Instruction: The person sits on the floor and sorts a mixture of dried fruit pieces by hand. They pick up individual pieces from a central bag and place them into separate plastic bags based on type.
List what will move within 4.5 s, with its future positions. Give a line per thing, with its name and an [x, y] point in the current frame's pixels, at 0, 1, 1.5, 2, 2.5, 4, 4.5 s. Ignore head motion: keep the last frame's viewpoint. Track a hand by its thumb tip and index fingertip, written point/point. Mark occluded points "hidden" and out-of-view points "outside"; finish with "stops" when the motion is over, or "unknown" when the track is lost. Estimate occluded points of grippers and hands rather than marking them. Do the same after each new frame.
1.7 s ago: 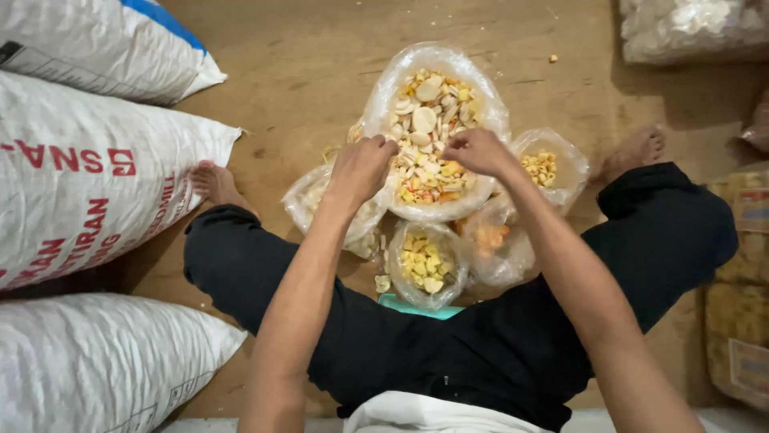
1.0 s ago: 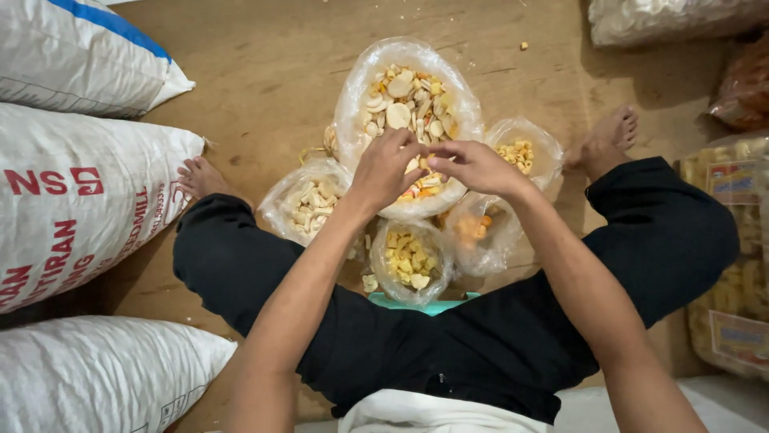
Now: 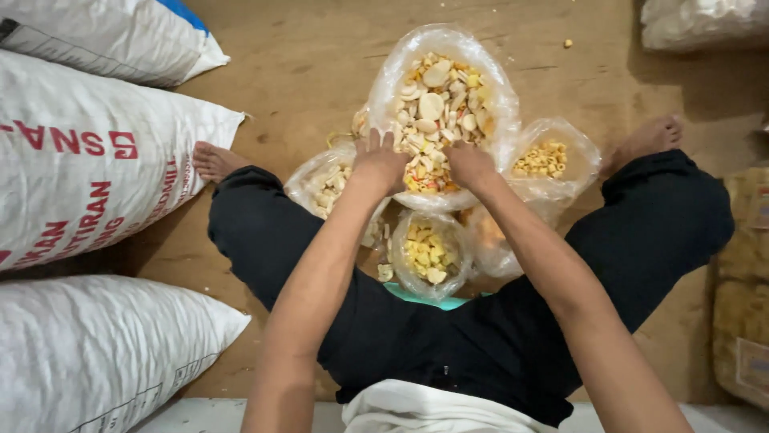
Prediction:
small yellow dried piece: hidden hidden hidden [457, 110] [437, 136] hidden hidden
left hand: [405, 189]/[407, 164] [402, 182]/[401, 153] [418, 158]/[423, 111] [459, 123]/[445, 114] [427, 128]/[432, 132] [375, 167]/[375, 159] [380, 186]/[370, 161]
right hand: [453, 167]/[446, 157] [428, 185]/[427, 171] [438, 146]/[437, 135] [458, 118]/[459, 102] [439, 153]/[442, 137] [454, 132]/[463, 107] [417, 163]/[403, 136]

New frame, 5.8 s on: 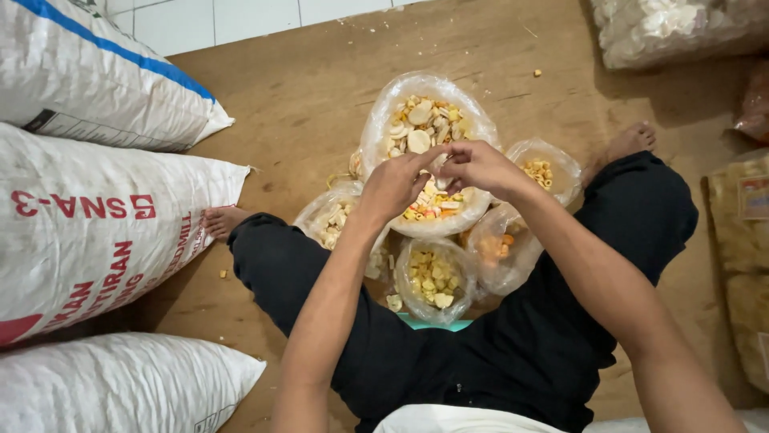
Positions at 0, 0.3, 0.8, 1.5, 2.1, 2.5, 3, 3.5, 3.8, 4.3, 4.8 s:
small bunch of pale dried slices: [437, 166] [442, 165] [443, 170] [447, 168] [452, 156] [453, 156] [454, 161] [450, 161] stops
left hand: [426, 178]/[443, 145] [433, 178]/[447, 152] [441, 180]/[433, 151] [438, 183]/[430, 153] [420, 180]/[431, 150] [419, 175]/[435, 148] [413, 174]/[433, 150] [414, 168]/[442, 145] [418, 165]/[447, 147] [429, 171]/[449, 147] [444, 176]/[449, 146]
right hand: [436, 171]/[431, 155] [437, 176]/[436, 163] [440, 173]/[436, 166] [442, 174]/[437, 170] [444, 162]/[446, 152] [445, 166]/[448, 148] [445, 167]/[461, 151] [438, 187]/[436, 146] [435, 193]/[433, 169] [435, 176]/[431, 155] [440, 168]/[434, 145]

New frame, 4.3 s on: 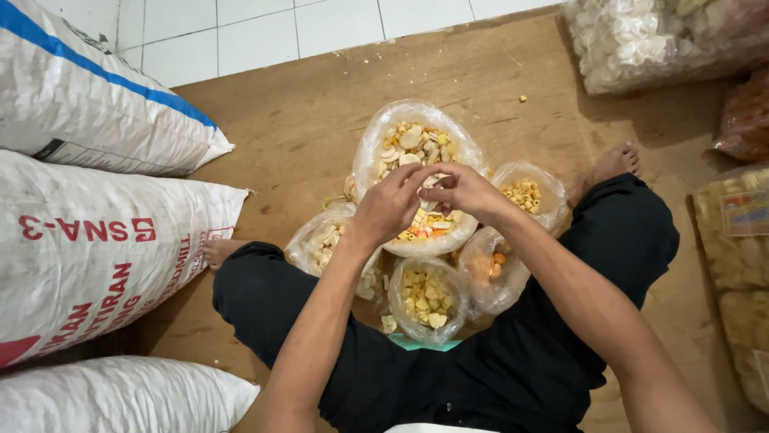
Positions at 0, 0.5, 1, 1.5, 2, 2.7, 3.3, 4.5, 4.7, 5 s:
left hand: [417, 193]/[434, 170] [430, 197]/[434, 168] [407, 198]/[406, 178] [332, 228]/[331, 198] [395, 213]/[397, 201] [411, 232]/[414, 196] [356, 267]/[348, 232] [371, 254]/[362, 231] [372, 253]/[363, 230] [378, 240]/[376, 217]
right hand: [421, 197]/[418, 177] [425, 189]/[420, 168] [420, 196]/[416, 169] [418, 194]/[416, 170] [409, 200]/[409, 176] [403, 220]/[408, 190] [417, 207]/[412, 196] [417, 226]/[403, 222] [414, 227]/[405, 219] [412, 210]/[404, 197]

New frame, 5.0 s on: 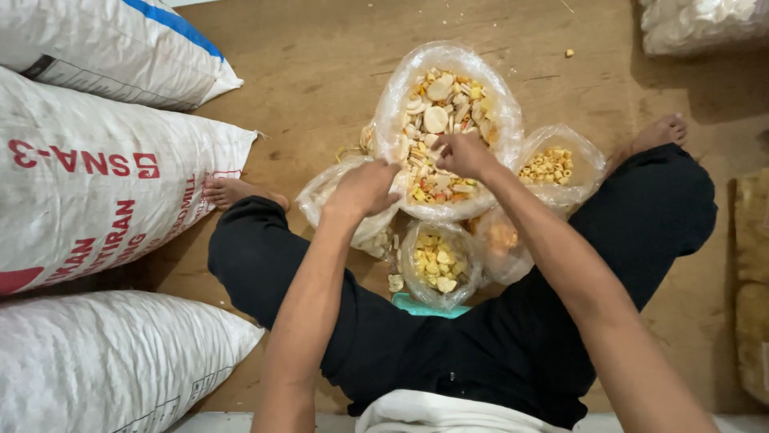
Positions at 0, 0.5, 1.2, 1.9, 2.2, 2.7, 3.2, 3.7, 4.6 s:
cream oval dried slice: hidden [446, 139] [451, 118] [422, 149] [399, 165] hidden hidden hidden hidden
left hand: [399, 198]/[398, 173] [434, 162]/[446, 121] [450, 135]/[448, 103] [419, 157]/[417, 136] [395, 175]/[395, 155] [346, 197]/[354, 182] [389, 168]/[396, 137] [442, 161]/[465, 120] [431, 175]/[433, 163]
right hand: [436, 168]/[429, 154] [452, 144]/[445, 123] [463, 130]/[463, 107] [430, 161]/[425, 136] [435, 167]/[427, 144] [445, 164]/[428, 147] [457, 168]/[432, 149] [467, 148]/[464, 115] [443, 178]/[431, 155]

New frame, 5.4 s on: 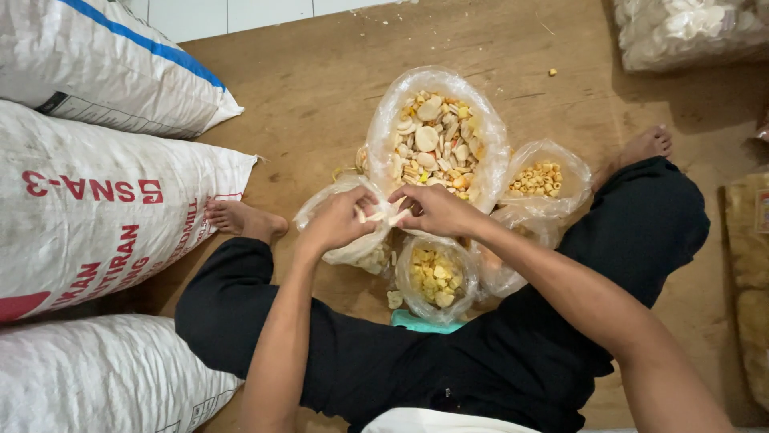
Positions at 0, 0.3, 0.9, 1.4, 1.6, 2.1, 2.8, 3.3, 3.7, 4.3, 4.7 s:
bunch of narrow white dried slices: [389, 213] [390, 214] [358, 217] hidden hidden hidden hidden hidden hidden hidden hidden
left hand: [374, 226]/[375, 203] [390, 231]/[383, 208] [361, 237]/[347, 214] [382, 218]/[366, 200] [392, 216]/[376, 200] [400, 207]/[391, 193] [432, 205]/[423, 180] [425, 190]/[423, 165] [396, 200]/[387, 190] [406, 195]/[398, 173] [421, 206]/[419, 187]
right hand: [401, 226]/[392, 204] [403, 226]/[392, 203] [411, 215]/[397, 191] [406, 117]/[412, 113] [404, 119]/[409, 118] [419, 122]/[419, 119] [462, 166]/[457, 170] [416, 178]/[422, 168] [427, 162]/[429, 150] [456, 157]/[458, 143] [422, 128]/[418, 118]

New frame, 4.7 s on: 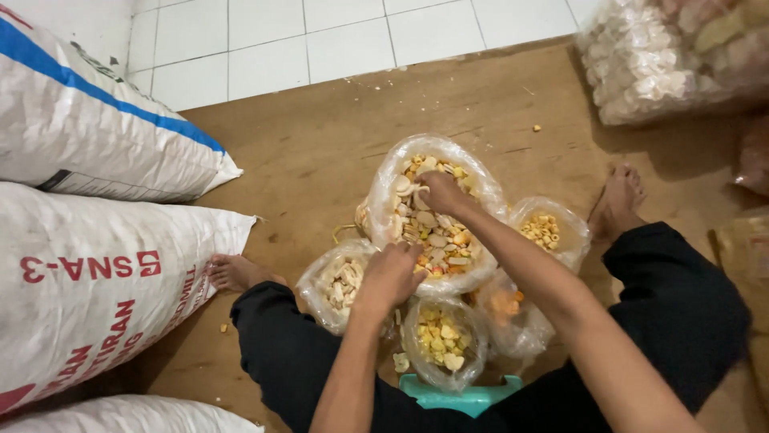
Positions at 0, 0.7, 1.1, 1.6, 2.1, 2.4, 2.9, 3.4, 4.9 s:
handful of cream dried pieces: hidden hidden hidden [457, 212] [437, 222] [432, 222] [432, 219] hidden hidden
left hand: [425, 276]/[421, 257] [420, 277]/[410, 258] [417, 277]/[409, 254] [426, 242]/[423, 222] [440, 231]/[431, 215] [438, 223]/[431, 220] [431, 227]/[426, 212] [357, 270]/[353, 259] [423, 227]/[416, 228]
right hand: [419, 193]/[414, 183] [410, 195]/[406, 179] [441, 216]/[435, 199] [455, 224]/[455, 196] [442, 236]/[432, 208] [440, 238]/[432, 210] [448, 224]/[445, 204] [490, 211]/[487, 191] [447, 266]/[443, 264]

